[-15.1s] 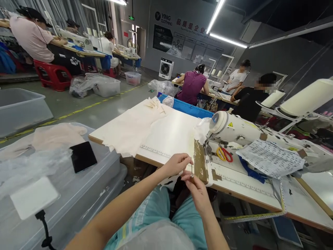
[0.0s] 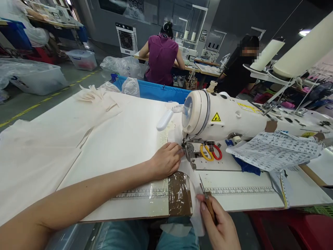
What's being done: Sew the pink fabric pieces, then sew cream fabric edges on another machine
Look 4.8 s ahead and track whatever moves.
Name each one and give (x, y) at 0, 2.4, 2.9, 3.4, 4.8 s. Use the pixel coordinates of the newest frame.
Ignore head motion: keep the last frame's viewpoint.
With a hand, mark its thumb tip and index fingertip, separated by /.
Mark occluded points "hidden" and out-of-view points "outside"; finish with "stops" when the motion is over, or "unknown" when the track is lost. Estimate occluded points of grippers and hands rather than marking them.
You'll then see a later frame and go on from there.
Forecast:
pale pink fabric piece: (191, 179) (188, 180) (172, 175) (181, 179) (182, 178)
wooden-handled awl: (208, 202) hidden hidden (191, 197) (188, 164)
left hand: (181, 161)/(183, 154) (179, 164)/(185, 157) (178, 153)/(180, 156) (179, 148)/(179, 151) (184, 149)/(182, 151)

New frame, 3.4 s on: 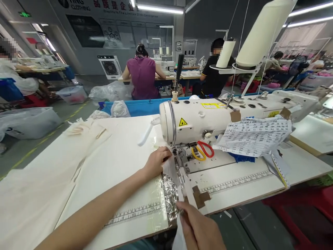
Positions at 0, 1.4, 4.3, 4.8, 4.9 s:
pale pink fabric piece: (176, 186) (177, 184) (184, 203) (183, 201) (182, 199)
wooden-handled awl: (185, 201) (181, 169) (204, 209) (200, 197) (198, 195)
right hand: (185, 211)/(178, 197) (185, 173)/(180, 166) (195, 206)/(194, 201) (192, 195)/(190, 189) (191, 193)/(189, 188)

